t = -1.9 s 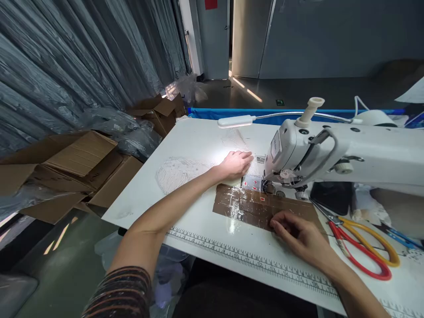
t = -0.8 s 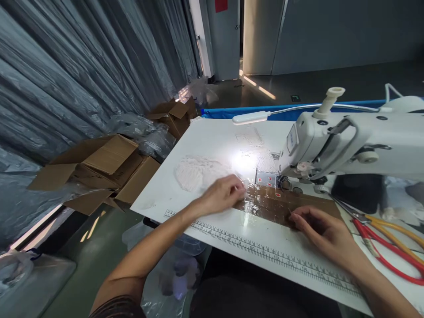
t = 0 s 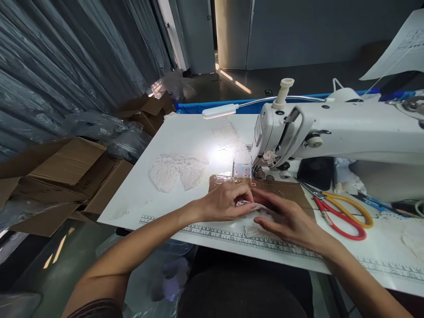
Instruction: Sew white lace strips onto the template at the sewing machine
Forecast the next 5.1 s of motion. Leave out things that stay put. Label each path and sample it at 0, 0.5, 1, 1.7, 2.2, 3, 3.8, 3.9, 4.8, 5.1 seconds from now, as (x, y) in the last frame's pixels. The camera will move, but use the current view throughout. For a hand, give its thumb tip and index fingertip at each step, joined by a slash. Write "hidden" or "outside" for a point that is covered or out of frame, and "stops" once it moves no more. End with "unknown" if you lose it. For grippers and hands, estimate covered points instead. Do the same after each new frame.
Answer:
white lace piece: (257, 217) (257, 193) (258, 195) (244, 196) (253, 194) (236, 195) (234, 194) (234, 197) (237, 191) (237, 188)
left hand: (255, 208)/(251, 208) (234, 181)/(235, 174) (248, 192)/(245, 181) (243, 193)/(243, 183) (244, 190)/(247, 182) (235, 169)/(243, 176) (231, 182)/(226, 184) (229, 183)/(225, 181) (239, 207)/(241, 209) (240, 208)/(244, 210)
right hand: (259, 223)/(252, 193) (272, 183)/(280, 192) (271, 186)/(269, 185) (256, 195)/(254, 194) (264, 188)/(267, 190) (245, 198)/(243, 186) (256, 195)/(246, 184) (255, 196)/(245, 185) (258, 194)/(248, 185) (260, 196)/(248, 185)

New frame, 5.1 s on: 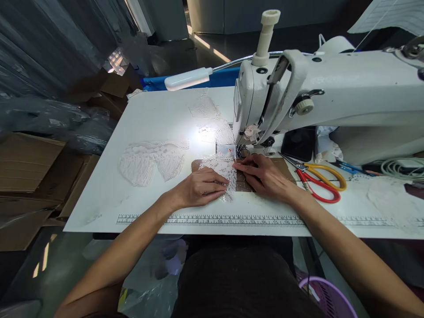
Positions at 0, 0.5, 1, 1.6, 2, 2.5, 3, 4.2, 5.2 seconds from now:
white lace piece: (221, 171) (222, 170) (222, 170) (221, 168) (220, 177) (222, 178) (222, 178) (222, 178) (227, 181)
left hand: (225, 193)/(229, 194) (225, 193)/(230, 192) (225, 194)/(230, 194) (226, 197)/(229, 189) (217, 164)/(218, 161) (218, 159)/(217, 162) (217, 159)/(218, 155) (217, 160)/(218, 153) (233, 171)/(235, 164)
right hand: (245, 176)/(233, 167) (247, 175)/(234, 163) (246, 180)/(232, 174) (244, 186)/(230, 177) (245, 186)/(230, 177) (246, 186)/(231, 179) (240, 171)/(232, 161) (247, 181)/(234, 175) (247, 179)/(235, 174)

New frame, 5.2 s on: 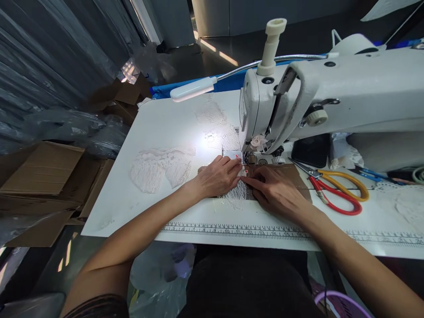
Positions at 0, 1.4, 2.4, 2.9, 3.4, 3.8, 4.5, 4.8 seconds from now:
white lace piece: (234, 188) (237, 187) (240, 179) (240, 176) (238, 175) (238, 174) (236, 178) (237, 178)
left hand: (240, 178)/(242, 170) (242, 176)/(246, 167) (241, 172)/(244, 163) (241, 173)/(244, 164) (239, 180)/(246, 172) (238, 189)/(240, 182) (245, 181)/(241, 177) (244, 176)/(242, 176)
right hand: (255, 187)/(242, 180) (255, 185)/(243, 177) (255, 176)/(245, 167) (259, 182)/(249, 167) (279, 194)/(267, 183) (279, 192)/(266, 184) (247, 180)/(247, 181) (250, 190)/(243, 180)

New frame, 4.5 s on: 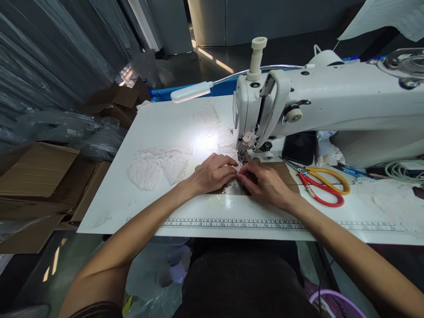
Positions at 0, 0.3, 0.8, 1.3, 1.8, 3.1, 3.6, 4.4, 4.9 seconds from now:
white lace piece: (231, 175) (232, 174) (232, 168) (232, 165) (231, 164) (228, 159) (225, 155) (223, 149) (224, 144)
left hand: (239, 177)/(236, 174) (237, 172)/(237, 173) (236, 179)/(237, 181) (238, 181)/(240, 180) (237, 182)/(237, 183) (233, 194)/(238, 188) (234, 192)/(237, 178) (236, 186)/(239, 169) (236, 182)/(238, 164)
right hand: (241, 176)/(241, 177) (244, 186)/(237, 177) (246, 196)/(239, 185) (247, 195)/(239, 183) (253, 173)/(241, 167) (250, 179)/(238, 174) (249, 172)/(240, 165) (250, 175)/(239, 167) (252, 171)/(243, 164)

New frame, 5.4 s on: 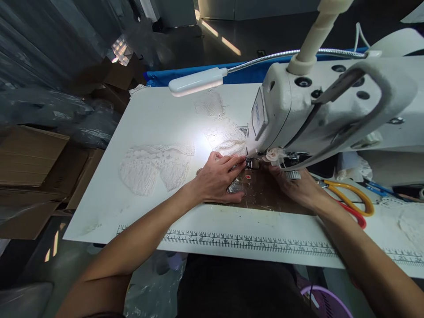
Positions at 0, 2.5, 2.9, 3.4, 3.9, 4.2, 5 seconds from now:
white lace piece: (232, 148) (235, 140) stops
white lace piece: hidden (242, 214) (246, 242) (258, 192) (252, 194) (231, 194) (229, 189)
left hand: (246, 193)/(247, 167) (224, 183)/(245, 197) (270, 253)/(251, 203) (219, 178)/(227, 170) (241, 212)/(240, 187) (233, 193)/(227, 168) (228, 179)/(217, 159)

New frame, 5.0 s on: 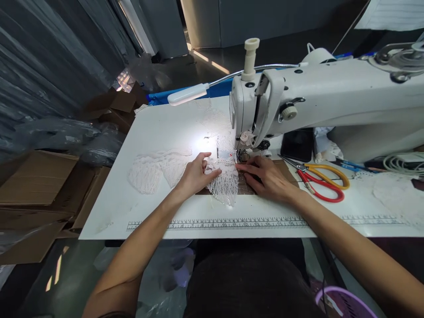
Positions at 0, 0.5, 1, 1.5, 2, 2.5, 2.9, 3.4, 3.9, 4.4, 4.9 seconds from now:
white lace piece: (223, 180) (223, 179) (223, 180) (224, 180) (228, 186) (231, 182) (232, 182) (233, 183) (236, 176) (236, 169) (232, 167)
left hand: (221, 171)/(211, 157) (223, 173)/(212, 158) (222, 173)/(212, 157) (220, 173)/(213, 157) (235, 177)/(237, 170) (235, 172)/(238, 162) (234, 173)/(237, 162) (235, 175)/(236, 176) (236, 176)/(238, 166) (239, 171)/(237, 160) (230, 168)/(231, 166)
right hand: (246, 177)/(236, 168) (245, 177)/(234, 169) (247, 182)/(234, 180) (247, 185)/(234, 182) (247, 185)/(235, 183) (249, 181)/(235, 176) (249, 180)/(236, 174) (249, 180)/(238, 175) (249, 175)/(239, 168) (246, 173)/(238, 168) (263, 171)/(251, 162)

